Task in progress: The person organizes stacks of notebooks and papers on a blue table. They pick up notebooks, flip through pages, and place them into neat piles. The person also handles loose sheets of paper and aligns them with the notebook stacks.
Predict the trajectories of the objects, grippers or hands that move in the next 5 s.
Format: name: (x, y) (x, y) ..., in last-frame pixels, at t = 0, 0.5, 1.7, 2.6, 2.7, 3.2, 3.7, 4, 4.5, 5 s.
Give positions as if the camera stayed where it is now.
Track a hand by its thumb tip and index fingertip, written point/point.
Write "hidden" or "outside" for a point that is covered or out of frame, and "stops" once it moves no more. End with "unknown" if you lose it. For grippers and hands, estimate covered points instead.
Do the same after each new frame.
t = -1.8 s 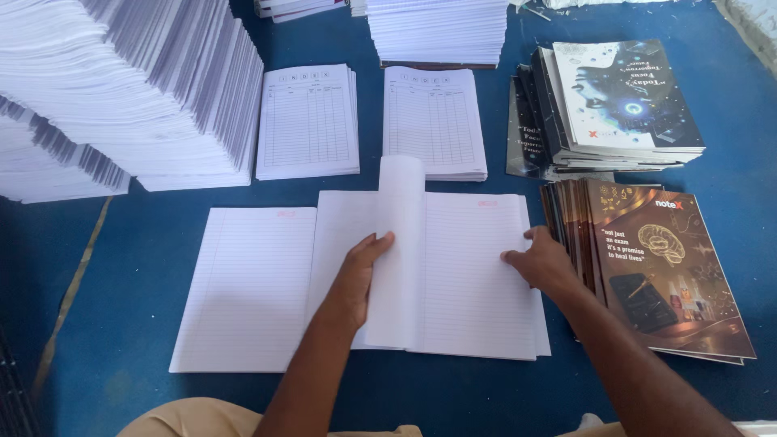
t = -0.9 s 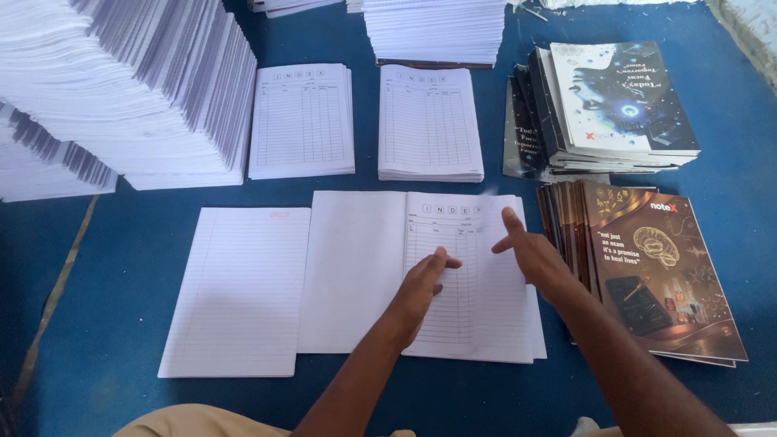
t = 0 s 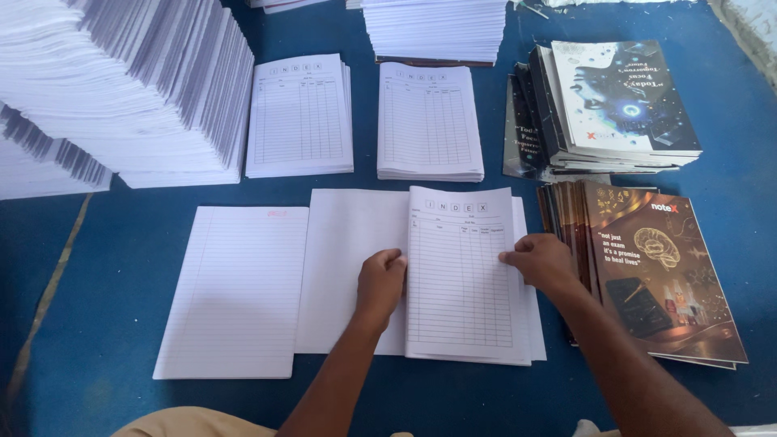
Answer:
ruled page bundle with index sheet: (464, 274) (469, 274) (474, 279) (483, 247) (485, 240) (471, 203) (467, 208) stops
left hand: (401, 258)/(400, 256) (421, 261)/(419, 261) (421, 263)/(421, 271) (441, 250)/(440, 229) (443, 245)/(442, 226) (407, 225)/(411, 210) (405, 228)/(412, 218) (389, 208)/(403, 191) (368, 142)/(407, 165) (359, 169)/(391, 154)
right hand: (502, 257)/(515, 256) (502, 247)/(535, 235) (498, 255)/(528, 249) (519, 218)/(523, 217) (521, 217)/(530, 205) (507, 210)/(503, 204) (505, 213)/(504, 203) (504, 211)/(501, 206) (500, 213)/(497, 209) (502, 210)/(497, 210)

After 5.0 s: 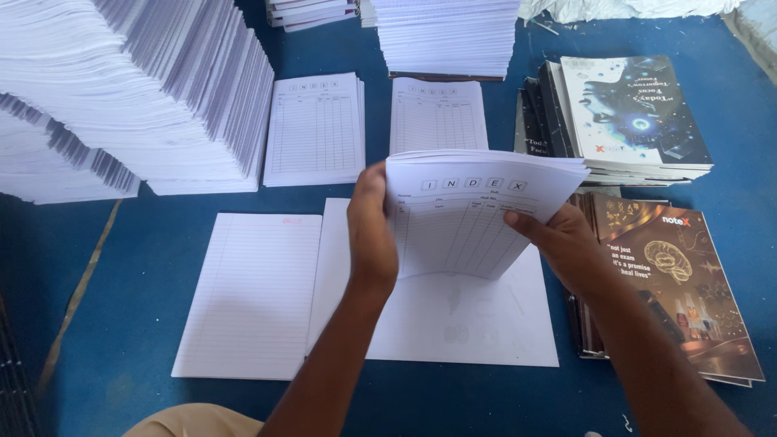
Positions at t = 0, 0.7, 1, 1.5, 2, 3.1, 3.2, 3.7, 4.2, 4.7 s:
ruled page bundle with index sheet: (470, 216) (470, 241) (457, 265) (446, 279) (449, 280) (451, 249) (443, 247) (446, 159) (444, 104) (440, 111)
left hand: (371, 177)/(401, 164) (402, 234)/(407, 237) (397, 248)/(404, 254) (394, 261)/(399, 267) (398, 264)/(410, 273) (399, 257)/(404, 250) (391, 254)/(398, 249) (392, 167)/(395, 164) (400, 105)/(395, 106) (400, 111)/(393, 112)
right hand: (508, 218)/(504, 218) (518, 206)/(512, 204) (491, 231)/(493, 233) (469, 277)/(480, 267) (473, 276)/(484, 265) (491, 249)/(489, 242) (488, 257)/(487, 247) (495, 190)/(492, 188) (479, 120)/(482, 118) (474, 128)/(479, 126)

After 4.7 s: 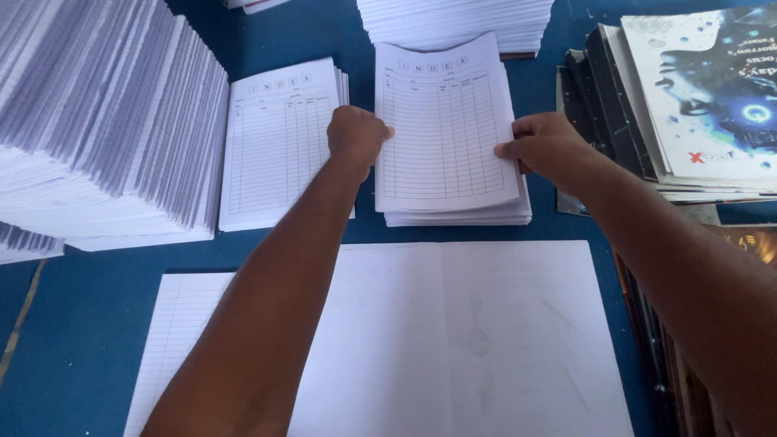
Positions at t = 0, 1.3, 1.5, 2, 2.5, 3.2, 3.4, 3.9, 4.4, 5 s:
ruled page bundle with index sheet: (444, 126) (449, 135) (448, 135) (449, 139) stops
left hand: (389, 129)/(380, 130) (394, 138)/(381, 139) (393, 141)/(384, 143) (409, 202)/(397, 183) (384, 368)/(374, 313) (380, 377)/(381, 302) (379, 378)/(381, 304) (370, 377)/(382, 303) (385, 352)/(374, 294) (362, 329)/(328, 262)
right hand: (495, 149)/(502, 142) (499, 161)/(510, 155) (497, 165)/(512, 154) (498, 164)/(500, 159) (498, 162)/(502, 165) (482, 242)/(496, 196) (477, 265)/(492, 216) (479, 416)/(495, 339) (430, 432)/(452, 351) (445, 430)/(460, 344)

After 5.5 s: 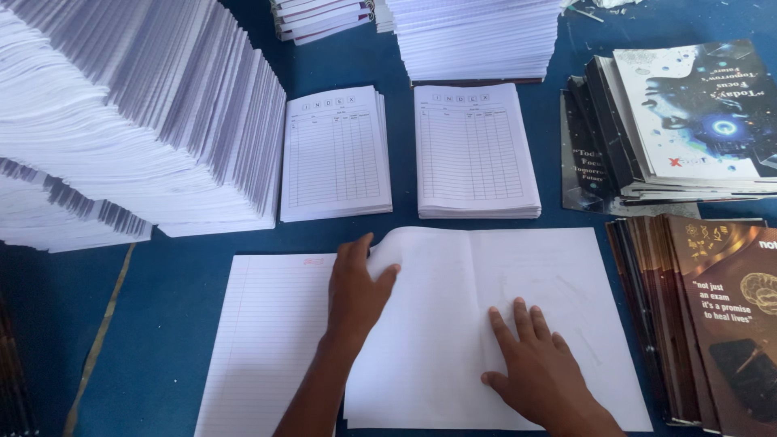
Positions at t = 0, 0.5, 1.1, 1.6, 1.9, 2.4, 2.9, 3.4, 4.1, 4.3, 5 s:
bundle of ruled pages: (267, 347) (267, 347) (267, 347) (267, 347) (267, 347) (267, 347) (267, 347) (267, 347) (267, 347) (277, 348) (283, 347)
left hand: (396, 269)/(367, 237) (375, 266)/(354, 227) (379, 263)/(374, 260) (382, 305)/(371, 282) (397, 341)/(383, 309) (400, 375)/(378, 330) (395, 367)/(380, 326) (394, 369)/(375, 311) (282, 314)/(262, 289) (244, 330)/(215, 312) (249, 329)/(229, 322)
right hand: (484, 380)/(492, 314) (487, 380)/(494, 312) (488, 381)/(495, 313) (489, 382)/(497, 313) (486, 385)/(494, 315) (488, 385)/(496, 315) (492, 375)/(500, 316) (420, 304)/(435, 286) (413, 367)/(410, 325) (402, 382)/(411, 329) (399, 380)/(411, 326)

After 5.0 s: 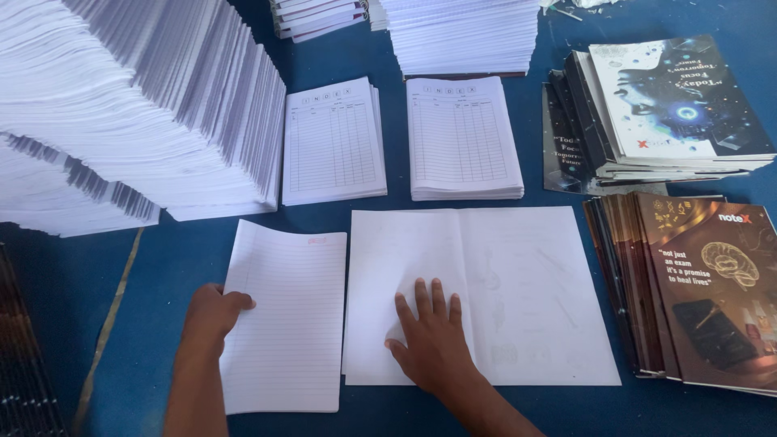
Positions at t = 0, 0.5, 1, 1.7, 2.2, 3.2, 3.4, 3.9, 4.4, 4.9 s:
bundle of ruled pages: (284, 318) (267, 298) (297, 230) (549, 300) (559, 305) (534, 303) stops
large folded index sheet: (469, 293) (469, 293) (469, 293) (469, 293) (469, 293) (409, 292) stops
left hand: (253, 301)/(234, 297) (234, 282)/(222, 260) (248, 244)/(249, 222) (481, 277)/(475, 255) (504, 279)/(492, 272) (381, 276)/(350, 259) (376, 279)/(345, 265) (369, 278)/(356, 276) (373, 279)/(352, 268) (377, 280)/(355, 268)
right hand: (391, 343)/(402, 296) (391, 342)/(402, 295) (395, 344)/(391, 310) (400, 346)/(401, 302) (395, 342)/(398, 301) (389, 346)/(390, 301) (390, 346)/(390, 301) (413, 336)/(415, 297) (539, 325)/(558, 290) (542, 308)/(594, 286)

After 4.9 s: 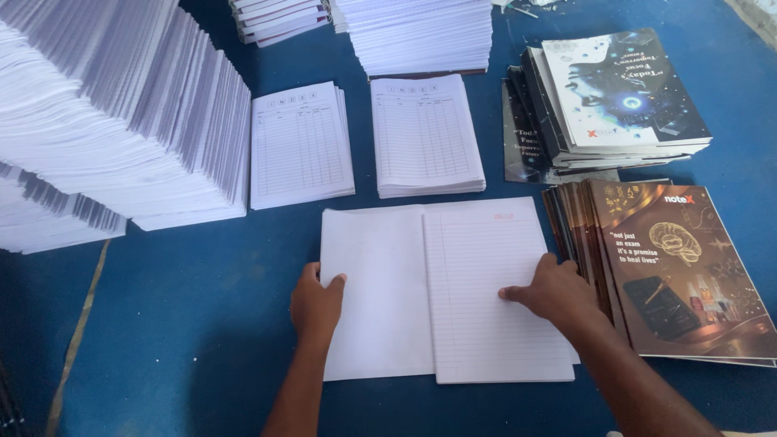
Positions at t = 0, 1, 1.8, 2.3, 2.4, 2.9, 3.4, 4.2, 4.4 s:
bundle of ruled pages: (493, 289) (502, 284) (503, 283) (505, 283) (507, 283) (516, 282) (500, 284) (490, 289) (484, 294)
large folded index sheet: (375, 291) (381, 291) (380, 291) (410, 281) (424, 283) (472, 284) (494, 283) (483, 288) (477, 292)
large white folded sheet: hidden hidden hidden (342, 251) (342, 251) (342, 251) (342, 251) (383, 276) (377, 271)
left hand: (343, 277)/(322, 267) (342, 276)/(325, 267) (343, 273)/(332, 270) (377, 255)/(383, 271) (392, 255)/(401, 272) (441, 270)/(460, 284) (474, 319)/(477, 303) (417, 272)/(418, 269) (420, 273)/(429, 280)
right hand: (500, 296)/(550, 272) (523, 262)/(549, 259) (524, 262)/(549, 258) (524, 261)/(545, 256) (524, 259)/(544, 255) (522, 252)/(541, 258) (528, 226)/(521, 264) (508, 266)/(519, 264) (501, 268)/(512, 267)

